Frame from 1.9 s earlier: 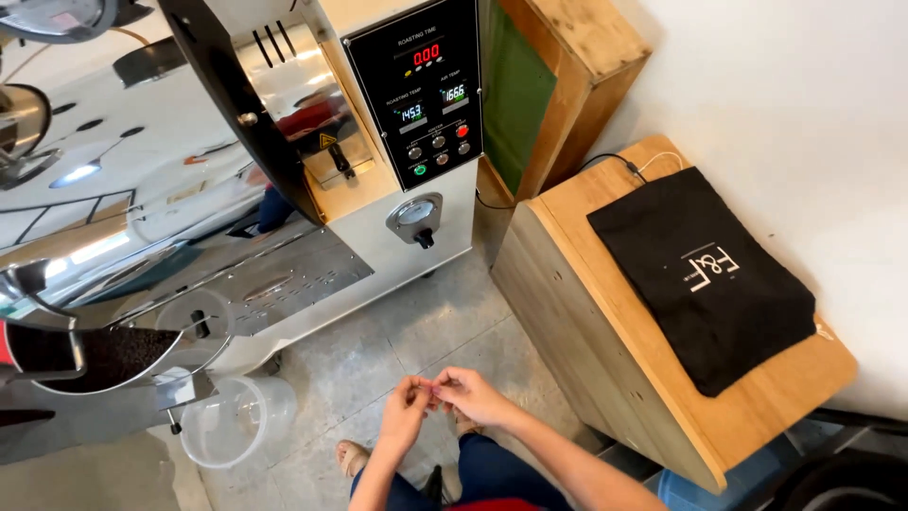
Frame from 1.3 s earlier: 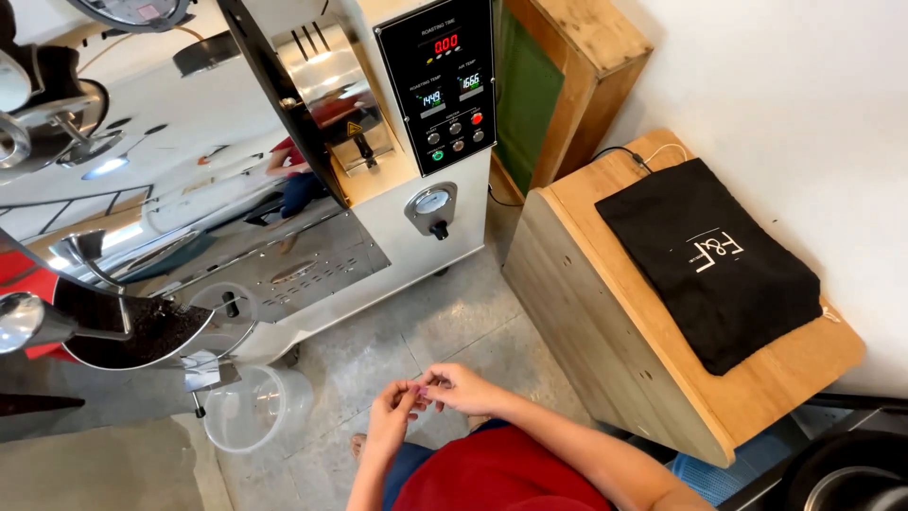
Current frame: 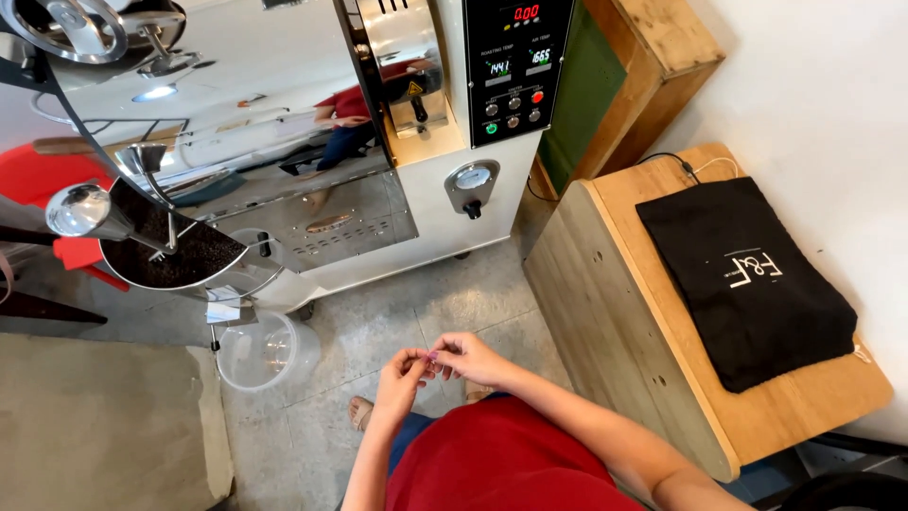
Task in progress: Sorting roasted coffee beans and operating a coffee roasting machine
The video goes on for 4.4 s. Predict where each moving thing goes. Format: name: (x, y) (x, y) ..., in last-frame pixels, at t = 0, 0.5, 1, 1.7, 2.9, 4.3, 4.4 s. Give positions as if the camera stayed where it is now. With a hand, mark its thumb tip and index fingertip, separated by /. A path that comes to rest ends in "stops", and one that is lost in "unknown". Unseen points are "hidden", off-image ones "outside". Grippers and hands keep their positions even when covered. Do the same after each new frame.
left hand: (426, 359)/(429, 358) (429, 359)/(433, 358) (431, 360)/(435, 360) (426, 351)/(430, 351) (443, 336)/(448, 336) (430, 358)/(434, 361) (428, 355)/(430, 359)
right hand: (431, 356)/(431, 363) (433, 354)/(435, 362) (437, 355)/(439, 364) (464, 280)/(464, 271) (476, 213)/(482, 218) (449, 317)/(447, 319) (439, 324)/(439, 327)

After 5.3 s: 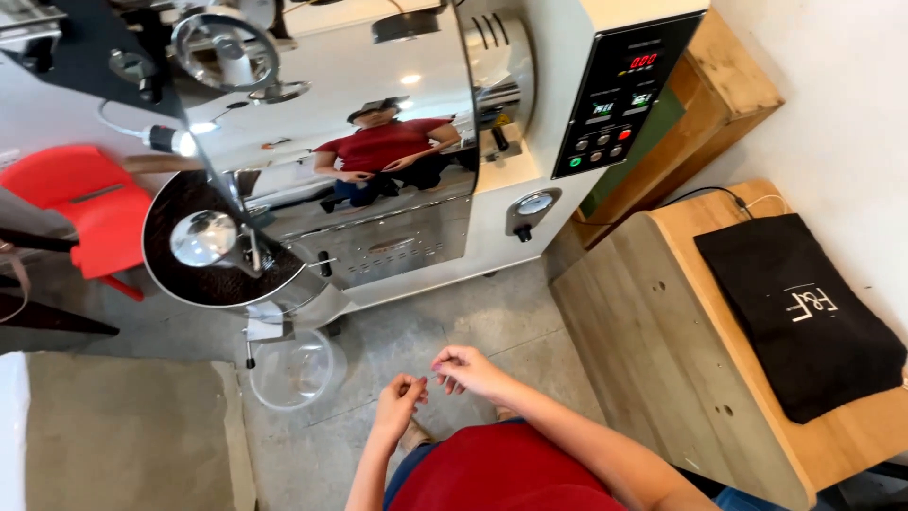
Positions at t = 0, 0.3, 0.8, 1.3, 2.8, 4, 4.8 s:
left hand: (424, 380)/(421, 389) (413, 390)/(411, 396) (390, 387)/(389, 398) (338, 450)/(348, 453) (505, 386)/(505, 362) (519, 375)/(514, 374) (507, 380)/(506, 376)
right hand: (436, 367)/(433, 371) (417, 372)/(415, 375) (404, 382)/(402, 384) (347, 425)/(347, 427) (517, 344)/(513, 343) (525, 356)/(523, 360) (524, 356)/(523, 360)

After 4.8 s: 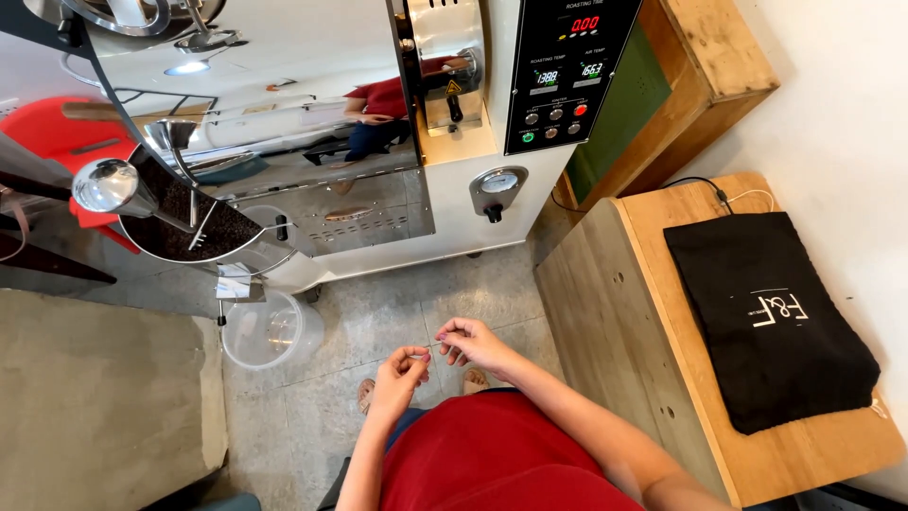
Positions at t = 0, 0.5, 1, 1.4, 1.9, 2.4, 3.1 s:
left hand: (426, 359)/(428, 355) (424, 359)/(427, 356) (414, 371)/(414, 366) (358, 385)/(362, 381) (244, 414)/(250, 410) (181, 388)/(174, 401) (132, 334)/(134, 339)
right hand: (440, 337)/(440, 341) (440, 337)/(439, 341) (421, 349)/(417, 350) (359, 364)/(358, 366) (237, 384)/(239, 386) (189, 358)/(191, 362) (120, 305)/(121, 307)

